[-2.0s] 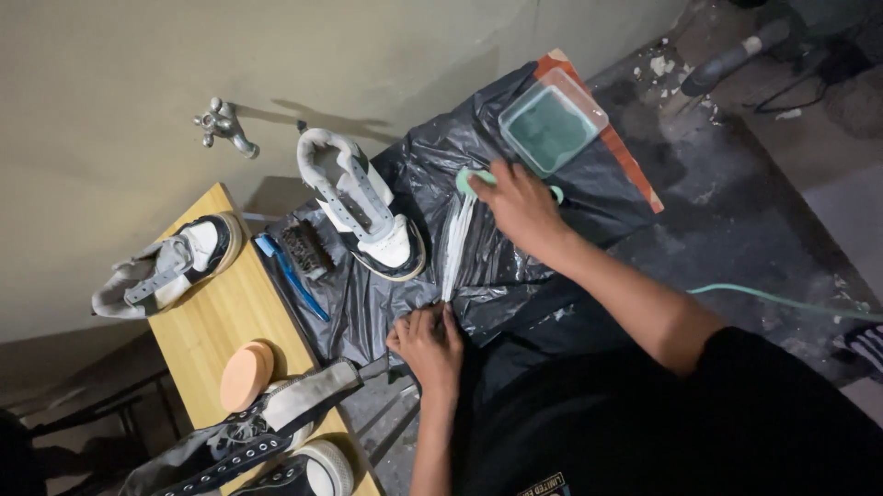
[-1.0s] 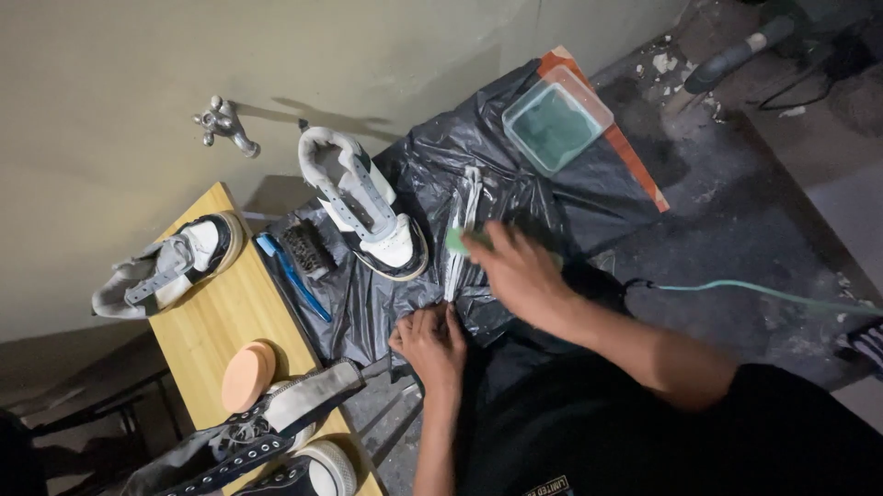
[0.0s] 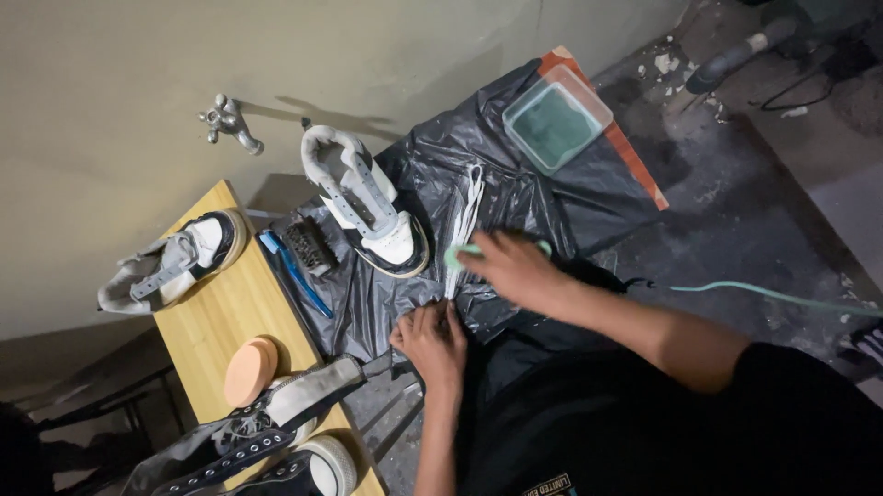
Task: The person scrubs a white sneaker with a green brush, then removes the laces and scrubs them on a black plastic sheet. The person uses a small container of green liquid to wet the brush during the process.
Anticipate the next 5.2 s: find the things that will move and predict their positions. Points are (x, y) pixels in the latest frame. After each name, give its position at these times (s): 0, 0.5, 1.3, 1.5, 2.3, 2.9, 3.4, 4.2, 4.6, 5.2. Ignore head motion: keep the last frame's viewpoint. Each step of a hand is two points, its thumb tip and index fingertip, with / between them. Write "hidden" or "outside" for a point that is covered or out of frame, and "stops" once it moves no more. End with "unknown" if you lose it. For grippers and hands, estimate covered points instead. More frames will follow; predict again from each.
green scrub brush: (472, 252) (476, 173) (442, 312) (441, 272) (484, 191) (466, 243) (478, 141) (467, 239) (489, 166) (489, 186)
bunch of white shoelaces: (465, 225) (459, 237) (468, 235) (472, 227) (456, 217) (464, 206) (470, 211) (474, 205) (469, 215) (467, 223)
left hand: (449, 306)/(448, 308) (455, 322)/(447, 305) (430, 330)/(430, 303) (436, 288)/(415, 257) (455, 259)/(449, 255) (461, 264)/(451, 260) (458, 269)/(455, 255) (453, 267)/(448, 260) (453, 267)/(451, 267) (455, 271)/(454, 273)
right hand: (472, 264)/(465, 258) (466, 212)/(473, 164) (443, 332)/(437, 315) (440, 296)/(446, 289) (468, 219)/(490, 184) (484, 260)/(461, 247) (484, 172)/(467, 162) (487, 249)/(470, 240) (497, 191)/(486, 176) (506, 205)/(488, 195)

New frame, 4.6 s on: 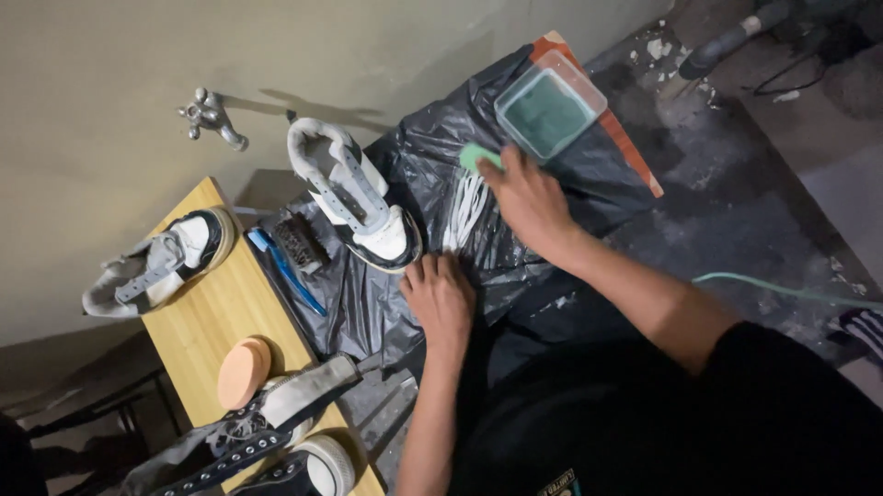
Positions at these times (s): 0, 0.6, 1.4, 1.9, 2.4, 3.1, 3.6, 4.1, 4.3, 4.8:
green scrub brush: (486, 158) (486, 179) (488, 153) (488, 181) (481, 215) (470, 250) (463, 243) (484, 165) (468, 260) (465, 217)
bunch of white shoelaces: (466, 209) (464, 217) (469, 212) (464, 217) (469, 205) (469, 216) (468, 218) (464, 225) (468, 225) (461, 239)
left hand: (452, 262)/(449, 262) (453, 266)/(452, 268) (452, 267)/(452, 268) (452, 268)/(455, 269) (452, 268)/(454, 264) (450, 283)/(451, 279) stops
right hand: (494, 184)/(484, 169) (504, 198)/(486, 188) (504, 191)/(485, 181) (507, 197)/(485, 191) (500, 229)/(479, 226) (487, 259)/(467, 258) (482, 257)/(466, 253) (501, 210)/(478, 201) (490, 271)/(464, 266) (497, 231)/(473, 209)

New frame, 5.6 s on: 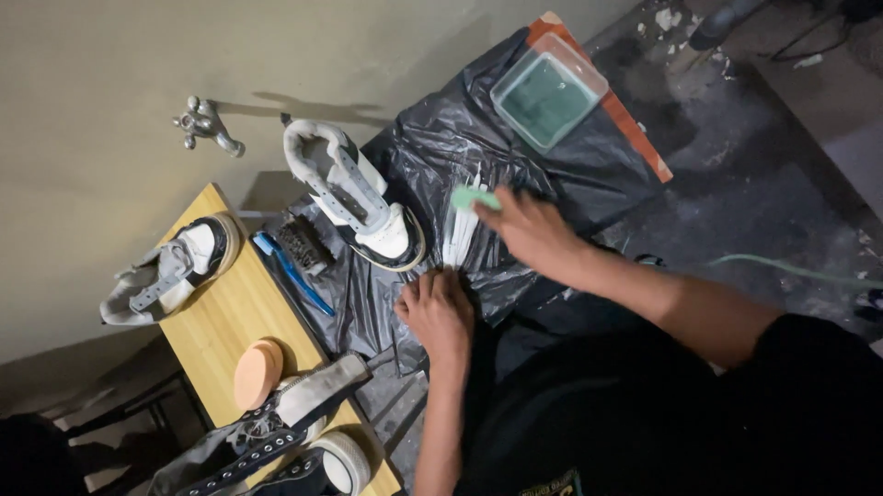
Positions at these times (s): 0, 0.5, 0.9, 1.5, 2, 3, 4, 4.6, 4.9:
green scrub brush: (479, 198) (479, 232) (476, 189) (477, 171) (489, 190) (428, 272) (470, 204) (454, 235) (461, 201)
bunch of white shoelaces: (462, 229) (466, 217) (460, 229) (463, 228) (464, 232) (464, 252) (446, 230) (442, 226) (444, 237)
left hand: (453, 277)/(454, 282) (450, 277)/(451, 285) (449, 275)/(451, 280) (452, 278)/(449, 276) (451, 278)/(452, 283) (441, 289)/(429, 284) (467, 266)/(432, 247) (448, 275)/(448, 268) (446, 276)/(448, 269)
right hand: (500, 231)/(481, 216) (505, 249)/(478, 243) (490, 220)/(490, 216) (498, 212)/(473, 199) (513, 219)/(485, 209) (449, 301)/(428, 270) (486, 223)/(471, 198) (482, 240)/(450, 237) (487, 212)/(461, 208)

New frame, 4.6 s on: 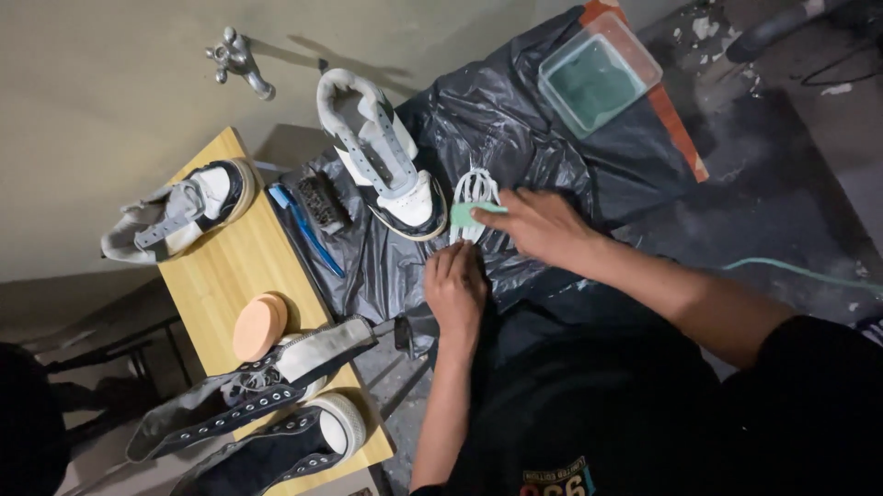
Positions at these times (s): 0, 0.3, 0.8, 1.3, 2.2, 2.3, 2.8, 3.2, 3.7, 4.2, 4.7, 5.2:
green scrub brush: (481, 211) (493, 177) (474, 225) (502, 138) (508, 133) (504, 130) (500, 213) (522, 138) (499, 179) (482, 228) (506, 140) (503, 177)
left hand: (471, 250)/(472, 244) (469, 251)/(472, 244) (470, 259)/(476, 249) (467, 262)/(476, 246) stops
right hand: (509, 219)/(476, 213) (518, 192)/(491, 185) (500, 240)/(470, 226) (525, 173)/(506, 157) (532, 173)/(504, 142) (532, 172)/(510, 133) (523, 234)/(498, 224) (542, 168)/(524, 150) (524, 198)/(494, 190) (506, 242)/(477, 231) (517, 175)/(506, 170) (527, 195)/(499, 182)

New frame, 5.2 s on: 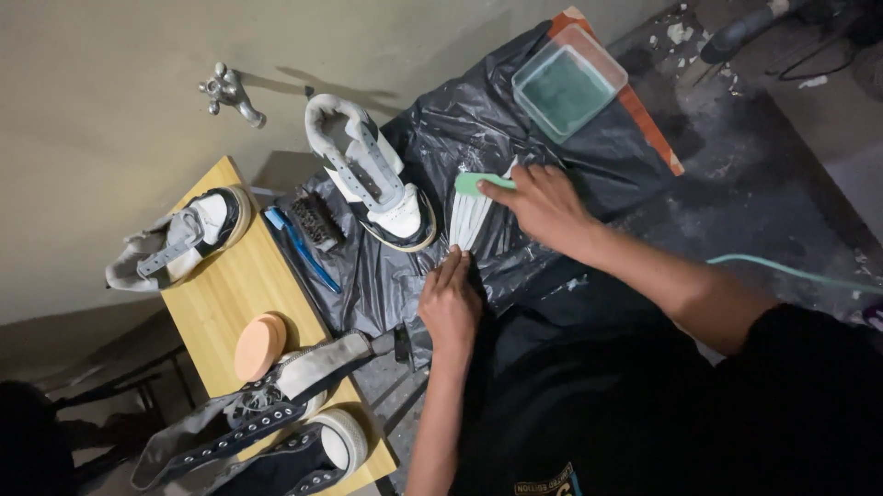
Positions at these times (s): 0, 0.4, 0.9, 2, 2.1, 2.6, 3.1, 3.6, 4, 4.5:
green scrub brush: (487, 183) (472, 234) (495, 148) (470, 238) (476, 215) (467, 180) (480, 174) (474, 219) (463, 178) (470, 234)
bunch of white shoelaces: (468, 216) (472, 203) (472, 209) (469, 207) (472, 198) (467, 218) (466, 216) (469, 204) (464, 219) (469, 202)
right hand: (512, 199)/(484, 188) (490, 246)/(475, 235) (525, 174)/(492, 158) (492, 244)/(468, 242) (499, 225)/(473, 221) (490, 201)/(462, 193) (493, 183)/(479, 178) (497, 229)/(474, 226) (493, 194)/(461, 183) (496, 243)/(466, 237)

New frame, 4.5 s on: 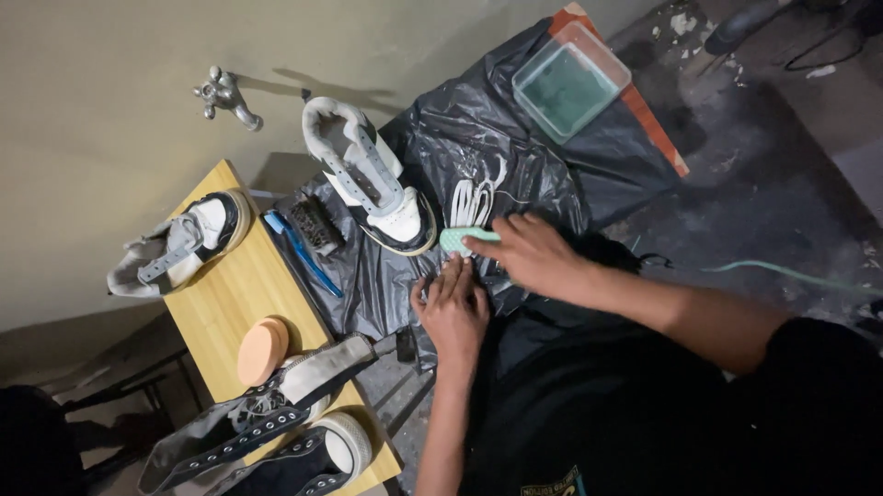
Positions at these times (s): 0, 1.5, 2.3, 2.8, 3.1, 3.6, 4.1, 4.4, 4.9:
green scrub brush: (472, 238) (472, 238) (493, 161) (455, 220) (458, 214) (491, 185) (478, 196) (471, 231) (477, 157)
bunch of white shoelaces: (470, 205) (470, 207) (469, 225) (465, 232) (461, 234) (462, 227) (466, 218) (470, 201) (473, 208)
left hand: (470, 283)/(470, 260) (469, 283)/(469, 260) (448, 274)/(442, 260) (463, 272)/(449, 264) (453, 270)/(444, 260) (465, 276)/(452, 254) (475, 254)/(449, 241) (473, 251)/(463, 251) (470, 254)/(465, 252)
right hand: (498, 247)/(468, 241) (496, 241)/(470, 243) (511, 181)/(501, 154) (493, 213)/(458, 203) (491, 212)/(472, 204) (504, 210)/(484, 163) (503, 217)/(485, 194) (496, 242)/(477, 235) (494, 196)/(490, 192)

